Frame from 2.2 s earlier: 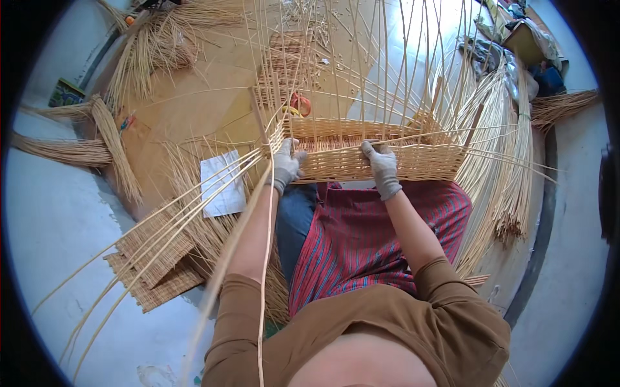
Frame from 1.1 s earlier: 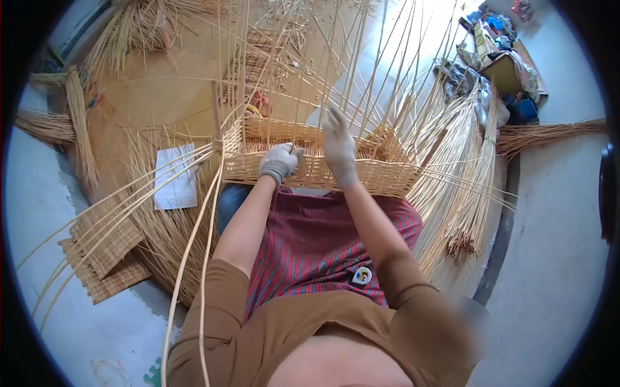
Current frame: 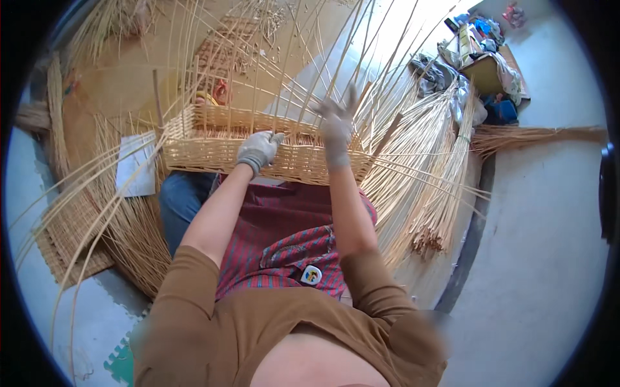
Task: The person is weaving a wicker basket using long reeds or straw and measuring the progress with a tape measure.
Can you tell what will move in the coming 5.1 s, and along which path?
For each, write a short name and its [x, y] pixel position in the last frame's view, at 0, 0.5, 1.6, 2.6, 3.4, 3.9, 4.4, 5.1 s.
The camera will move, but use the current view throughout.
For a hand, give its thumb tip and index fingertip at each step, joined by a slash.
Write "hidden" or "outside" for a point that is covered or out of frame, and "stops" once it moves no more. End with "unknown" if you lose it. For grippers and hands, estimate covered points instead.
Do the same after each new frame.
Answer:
rectangular wicker basket: [263, 147] [270, 154] [278, 150] [274, 150] [278, 150] [266, 145] [249, 146] [249, 146]
left hand: [286, 136]/[279, 147] [275, 134]/[268, 140] [326, 151]/[335, 126] [358, 160]/[363, 144] [329, 168]/[332, 159] [158, 158]/[154, 152] [160, 176]/[160, 161] [151, 163]/[158, 158]
right hand: [334, 115]/[346, 100] [282, 138]/[285, 137] [389, 157]/[392, 156] [346, 169]/[344, 151] [367, 146]/[376, 147] [303, 159]/[318, 145] [149, 260]/[141, 242] [266, 124]/[258, 128]

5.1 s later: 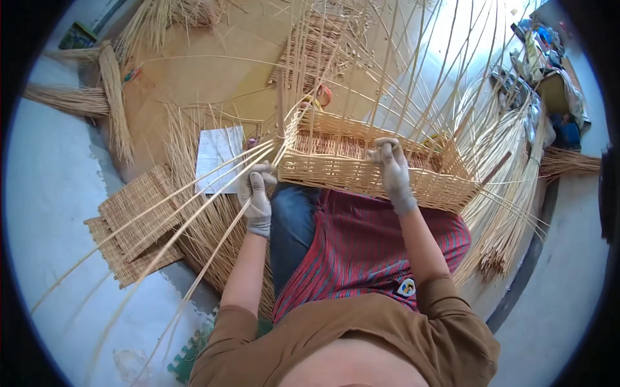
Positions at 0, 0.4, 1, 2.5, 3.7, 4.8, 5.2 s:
rectangular wicker basket: [368, 163] [369, 160] [376, 162] [381, 166] [382, 170] [384, 167] [385, 166]
left hand: [257, 172]/[262, 165] [309, 153]/[293, 137] [299, 147]/[285, 136] [352, 142]/[329, 144] [381, 150]/[367, 146] [351, 167]/[355, 147] [345, 158]/[351, 138]
right hand: [389, 143]/[379, 145] [378, 146]/[378, 143] [317, 72]/[324, 60] [411, 162]/[406, 163] unknown

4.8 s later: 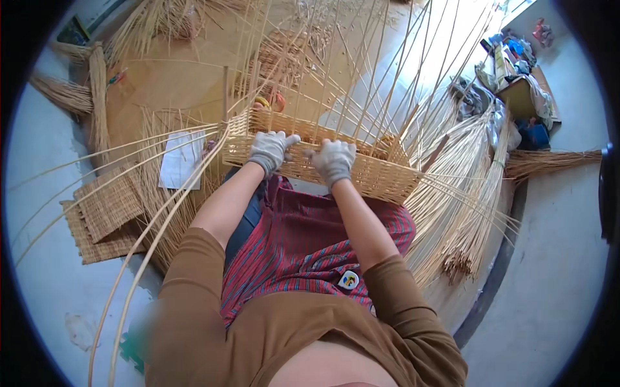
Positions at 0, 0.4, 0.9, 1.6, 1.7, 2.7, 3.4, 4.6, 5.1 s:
left hand: [291, 158]/[295, 141] [286, 151]/[292, 133] [357, 155]/[352, 153] [379, 174]/[393, 150] [374, 169]/[392, 158] [220, 155]/[218, 134] [266, 160]/[264, 122] [287, 159]/[303, 136] [315, 163]/[340, 145]
right hand: [306, 153]/[325, 146] [307, 149]/[324, 140] [393, 154]/[403, 147] [423, 136]/[431, 120] [429, 176]/[435, 168] [205, 205]/[182, 198] [289, 85]/[296, 62] [332, 100]/[350, 77] [368, 129]/[373, 114]

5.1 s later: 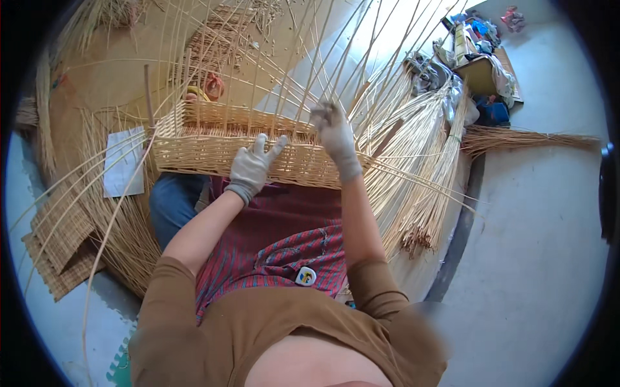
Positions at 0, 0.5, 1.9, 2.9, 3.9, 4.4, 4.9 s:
rectangular wicker basket: [254, 147] [266, 148] [263, 149] [250, 146] [255, 144] [253, 149] [281, 154]
left hand: [259, 158]/[284, 136] [272, 153]/[283, 137] [337, 166]/[359, 151] [164, 152]/[167, 121] [194, 137]/[186, 122] [195, 134]/[187, 120] [171, 129]/[164, 115]
right hand: [315, 117]/[321, 100] [347, 142]/[349, 134] [397, 141]/[414, 128] [144, 218]/[155, 212] [258, 106]/[260, 104] [260, 147]/[257, 145] [179, 120]/[191, 128]

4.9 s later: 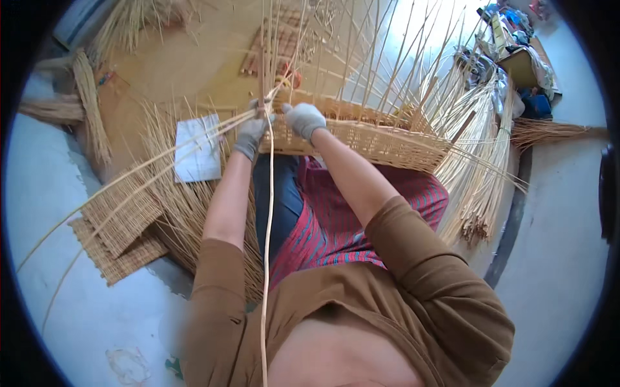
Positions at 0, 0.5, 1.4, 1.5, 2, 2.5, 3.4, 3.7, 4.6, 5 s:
rectangular wicker basket: [354, 134] [333, 128] [330, 129] [332, 130] [328, 131] [338, 126] [328, 130] [336, 129] stops
left hand: [238, 116]/[228, 103] [297, 111]/[290, 107] [333, 128]/[342, 118] [347, 115]/[337, 115] [367, 120]/[360, 116] [384, 106]/[362, 98] [401, 125]/[394, 121] [262, 138]/[251, 132] [240, 144]/[231, 124] [242, 142]/[230, 125]
right hand: [248, 106]/[259, 114] [357, 111]/[364, 105] [409, 127]/[410, 123] [410, 122]/[406, 121] [404, 117]/[407, 113] [422, 128]/[419, 123] [421, 145]/[431, 137] [408, 132]/[422, 121] [243, 54]/[242, 47] [317, 107]/[306, 109]

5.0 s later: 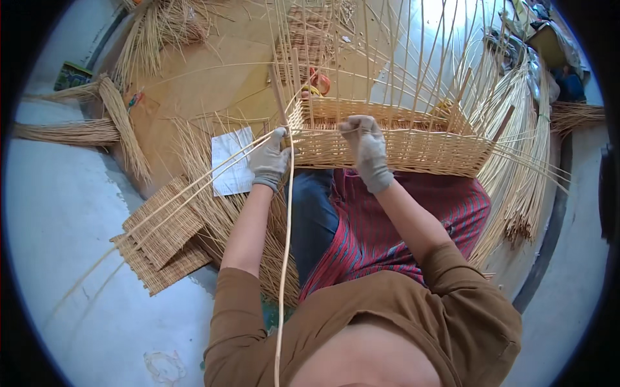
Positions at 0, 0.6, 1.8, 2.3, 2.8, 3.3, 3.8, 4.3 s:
rectangular wicker basket: [386, 139] [384, 139] [382, 140] [400, 144] [400, 145] [403, 144] [396, 145] [383, 136]
left hand: [294, 151]/[281, 135] [310, 154]/[320, 123] [396, 147]/[413, 126] [436, 147]/[456, 128] [467, 154]/[482, 139] [487, 107]/[488, 102] [325, 148]/[326, 144] [291, 156]/[284, 149]
right hand: [366, 117]/[355, 120] [341, 75]/[345, 53] [474, 121]/[484, 110] [502, 148]/[506, 141] [527, 153]/[528, 141] [481, 141]/[497, 129] [495, 133]/[498, 132] [280, 190]/[273, 178]

